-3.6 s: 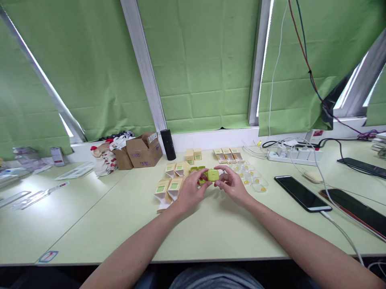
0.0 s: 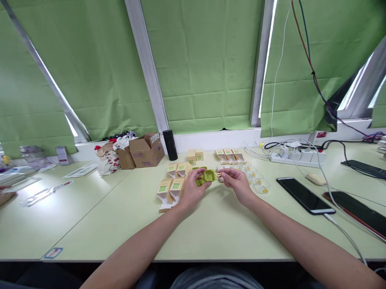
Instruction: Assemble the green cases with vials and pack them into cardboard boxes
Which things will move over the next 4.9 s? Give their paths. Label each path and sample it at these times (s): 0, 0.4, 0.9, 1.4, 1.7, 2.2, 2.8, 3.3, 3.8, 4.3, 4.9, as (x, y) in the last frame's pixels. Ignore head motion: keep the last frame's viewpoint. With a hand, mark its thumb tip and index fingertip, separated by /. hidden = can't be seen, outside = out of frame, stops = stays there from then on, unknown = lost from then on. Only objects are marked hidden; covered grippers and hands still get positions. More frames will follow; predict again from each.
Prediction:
left hand: (210, 182)/(206, 171) (211, 182)/(206, 172) (211, 183)/(207, 172) (211, 184)/(208, 172) (212, 186)/(210, 174) (213, 189)/(212, 177) (214, 189)/(213, 177) (214, 189)/(214, 178) (214, 190)/(214, 178) (215, 190)/(215, 178) (211, 185)/(209, 174)
right hand: (220, 173)/(219, 173) (223, 168)/(225, 176) (220, 173)/(221, 172) (218, 178)/(219, 176) (219, 180)/(216, 179) (221, 182)/(215, 182) (220, 182)/(216, 184) (219, 183)/(216, 184) (219, 183)/(215, 185) (219, 183)/(216, 185) (219, 184)/(214, 173)

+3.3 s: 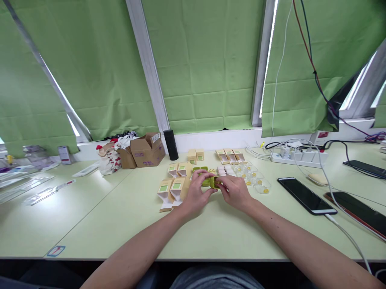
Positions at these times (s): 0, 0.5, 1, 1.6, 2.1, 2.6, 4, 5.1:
left hand: (214, 189)/(214, 178) (215, 189)/(215, 178) (215, 190)/(215, 178) (211, 185)/(210, 173) (215, 186)/(213, 174) (216, 185)/(210, 175) (212, 180)/(210, 183) (211, 179)/(209, 183)
right hand: (220, 183)/(216, 184) (220, 183)/(216, 185) (220, 183)/(216, 185) (220, 184)/(215, 173) (219, 186)/(212, 174) (217, 184)/(213, 174) stops

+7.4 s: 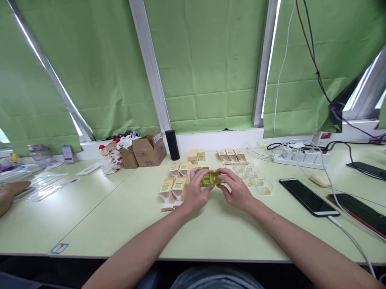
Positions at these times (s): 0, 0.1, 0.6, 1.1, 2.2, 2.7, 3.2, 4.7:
left hand: (213, 184)/(214, 173) (213, 184)/(214, 173) (213, 184)/(214, 173) (213, 184)/(213, 172) (213, 182)/(212, 171) (210, 175)/(209, 172) (211, 173)/(209, 182) (216, 186)/(215, 171)
right hand: (221, 184)/(214, 180) (221, 184)/(213, 179) (221, 183)/(212, 180) (221, 183)/(213, 181) (220, 183)/(213, 175) (220, 184)/(217, 169) (220, 184)/(214, 174) (222, 177)/(217, 173)

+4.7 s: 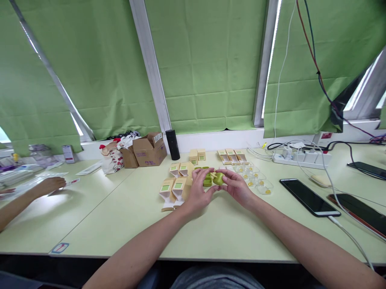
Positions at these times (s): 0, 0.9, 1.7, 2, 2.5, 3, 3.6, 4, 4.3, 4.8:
green hinged plastic case: (213, 179) (207, 174) (207, 174) (206, 174) (208, 175) (209, 176) (209, 176) (210, 176) stops
small pinkish-white vial: hidden (231, 176) (233, 175) (223, 176) (222, 174) (222, 176) (223, 177) (221, 174) (219, 177) (219, 178)
left hand: (217, 186)/(215, 171) (209, 176)/(205, 167) (206, 176)/(204, 168) (206, 174)/(204, 168) (207, 175)/(207, 169) (208, 175)/(209, 169) (209, 175)/(209, 170) (211, 176)/(210, 171) (214, 178)/(211, 172) (215, 179)/(212, 173)
right hand: (222, 177)/(217, 173) (233, 181)/(227, 175) (239, 182)/(236, 180) (224, 178)/(224, 175) (224, 175)/(222, 173) (223, 179)/(223, 174) (220, 180)/(221, 175) (220, 178)/(219, 173) (218, 178)/(217, 178) (218, 178)/(217, 181)

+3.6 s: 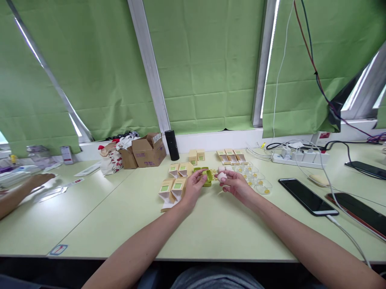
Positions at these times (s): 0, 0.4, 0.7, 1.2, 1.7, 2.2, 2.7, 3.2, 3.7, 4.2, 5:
small pinkish-white vial: (222, 177) (219, 174) (218, 177) (218, 178) (218, 178) (218, 179) (218, 178) (213, 177) (217, 181) stops
left hand: (208, 175)/(208, 170) (210, 175)/(209, 171) (213, 178)/(210, 172) (214, 179)/(211, 173) (216, 181)/(211, 176) (218, 182)/(211, 178) (215, 183)/(213, 169) (212, 177)/(210, 167) (215, 181)/(216, 173) stops
right hand: (219, 180)/(219, 175) (219, 178)/(218, 172) (217, 178)/(216, 178) (217, 178)/(216, 181) (216, 179)/(215, 179) (216, 179)/(213, 175) (217, 176)/(218, 174) (214, 181)/(218, 176) (216, 184)/(211, 178) stops

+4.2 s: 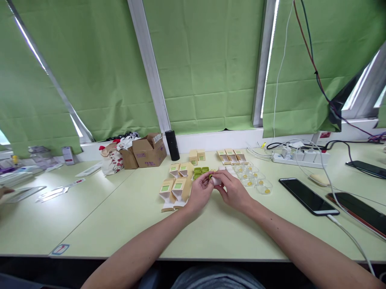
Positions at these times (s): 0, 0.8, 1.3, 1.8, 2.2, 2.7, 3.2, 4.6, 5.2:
right hand: (217, 184)/(211, 177) (218, 184)/(211, 178) (219, 183)/(212, 175) (218, 183)/(212, 179) (219, 183)/(213, 180) (219, 183)/(213, 181) (218, 185)/(212, 175) (221, 172)/(220, 170) (222, 171)/(220, 181)

